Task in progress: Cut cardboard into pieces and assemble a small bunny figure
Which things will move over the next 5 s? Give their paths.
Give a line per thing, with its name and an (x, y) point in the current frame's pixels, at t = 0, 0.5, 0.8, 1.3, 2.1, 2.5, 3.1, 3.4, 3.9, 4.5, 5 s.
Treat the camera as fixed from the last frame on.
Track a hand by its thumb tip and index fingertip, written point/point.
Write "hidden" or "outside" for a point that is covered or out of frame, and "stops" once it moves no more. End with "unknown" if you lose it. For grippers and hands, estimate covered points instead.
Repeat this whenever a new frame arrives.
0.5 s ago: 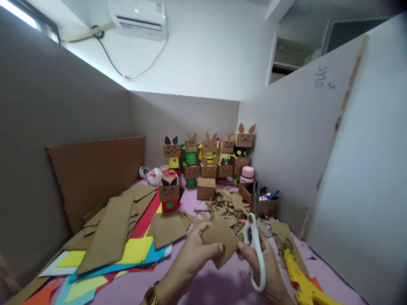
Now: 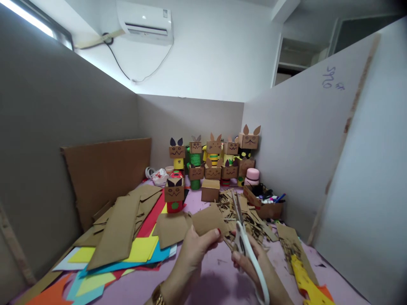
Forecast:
small brown cardboard square: (209, 221) (200, 216) (201, 217) (201, 218) (206, 222) (206, 222) (208, 224) (209, 226) (212, 228) (217, 233) (212, 228)
white-handled scissors: (242, 229) (228, 241) (228, 241) (228, 241) (229, 241) (229, 239) (230, 239) (232, 241) (234, 242) (236, 239) (233, 243)
left hand: (221, 230)/(215, 222) (211, 223)/(207, 213) (213, 223)/(208, 214) (213, 224)/(208, 216) (217, 229)/(216, 223) (216, 228)/(215, 219) (219, 230)/(218, 220) (217, 224)/(217, 218) (220, 227)/(222, 223) (224, 232)/(223, 225) (219, 226)/(215, 214)
right hand: (233, 252)/(232, 233) (228, 268)/(219, 245) (226, 266)/(218, 246) (225, 265)/(219, 248) (226, 265)/(219, 246) (225, 265)/(221, 251) (226, 263)/(221, 249) (225, 261)/(222, 246) (226, 261)/(222, 247) (228, 254)/(226, 241) (228, 259)/(223, 241)

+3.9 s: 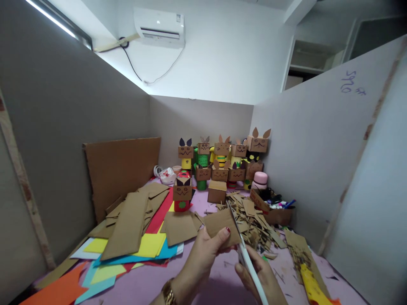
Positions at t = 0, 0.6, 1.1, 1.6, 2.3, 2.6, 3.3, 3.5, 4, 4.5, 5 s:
small brown cardboard square: (221, 229) (226, 234) (222, 229) (224, 232) (228, 236) (233, 239) (235, 241) (237, 237) (232, 239) (229, 242) (213, 244)
white-handled scissors: (242, 244) (245, 242) (242, 245) (245, 247) (261, 230) (267, 230) (268, 227) (267, 227) (258, 229) (254, 229) (243, 234)
left hand: (230, 228)/(232, 224) (235, 233)/(232, 226) (229, 227)/(224, 215) (232, 232)/(230, 225) (229, 229)/(232, 225) (233, 231)/(235, 232) (234, 245)/(230, 231) (229, 229)/(232, 229) (232, 236)/(233, 228) (216, 232)/(239, 232) (199, 223)/(229, 239)
right hand: (235, 262)/(230, 248) (237, 256)/(234, 243) (238, 261)/(231, 242) (237, 261)/(232, 245) (248, 247)/(247, 231) (250, 248)/(253, 231) (252, 244)/(255, 227) (251, 244)/(254, 227) (244, 250)/(246, 233) (247, 254)/(245, 233) (235, 259)/(234, 244)

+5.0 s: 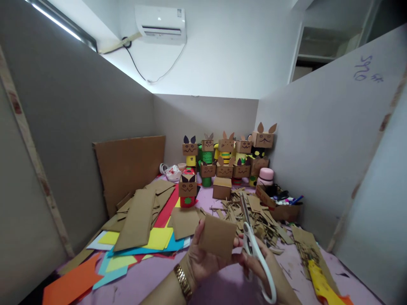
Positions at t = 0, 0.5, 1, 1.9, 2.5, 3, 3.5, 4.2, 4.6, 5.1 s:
small brown cardboard square: (218, 237) (187, 220) (186, 226) (176, 219) (167, 224) (169, 211) (187, 204) (188, 192) stops
white-handled scissors: (247, 229) (230, 248) (234, 247) (233, 245) (220, 266) (217, 270) (191, 245) stops
left hand: (204, 217)/(234, 233) (174, 214)/(197, 207) (174, 219)/(196, 220) (183, 220)/(163, 208) (175, 217)/(162, 215) (168, 209)/(169, 205) (184, 200)/(185, 196) (180, 196)/(179, 188) stops
right hand: (240, 253)/(239, 238) (231, 270)/(231, 248) (233, 266)/(235, 246) (235, 268)/(237, 244) (241, 288)/(228, 260) (237, 279)/(232, 261) (195, 206)/(193, 207) (195, 193)/(195, 197) stops

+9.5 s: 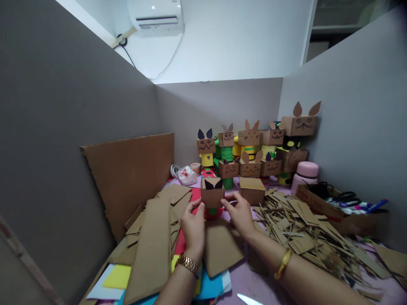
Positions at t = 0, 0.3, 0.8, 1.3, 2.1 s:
small brown cardboard square: (212, 199) (212, 199) (212, 199) (211, 202) (231, 246)
left hand: (203, 203)/(201, 200) (203, 203)/(200, 200) (203, 203)/(199, 201) (202, 206)/(197, 205) (231, 250)/(218, 245)
right hand: (222, 199)/(224, 202) (221, 198)/(223, 201) (221, 199)/(223, 200) (222, 201)/(223, 199) (247, 248)/(254, 252)

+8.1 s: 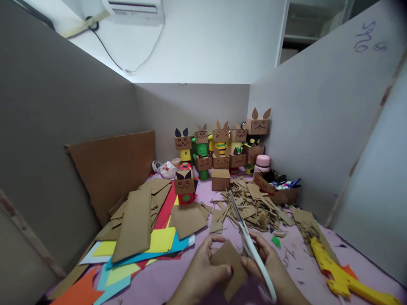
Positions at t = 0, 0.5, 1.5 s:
small brown cardboard square: (229, 269) (225, 265) (208, 242)
white-handled scissors: (245, 234) (245, 233) (235, 240)
left hand: (233, 273)/(224, 242) (228, 250)/(222, 233) (215, 242)/(215, 231)
right hand: (237, 259)/(241, 234) (238, 258)/(242, 233) (239, 267)/(234, 244)

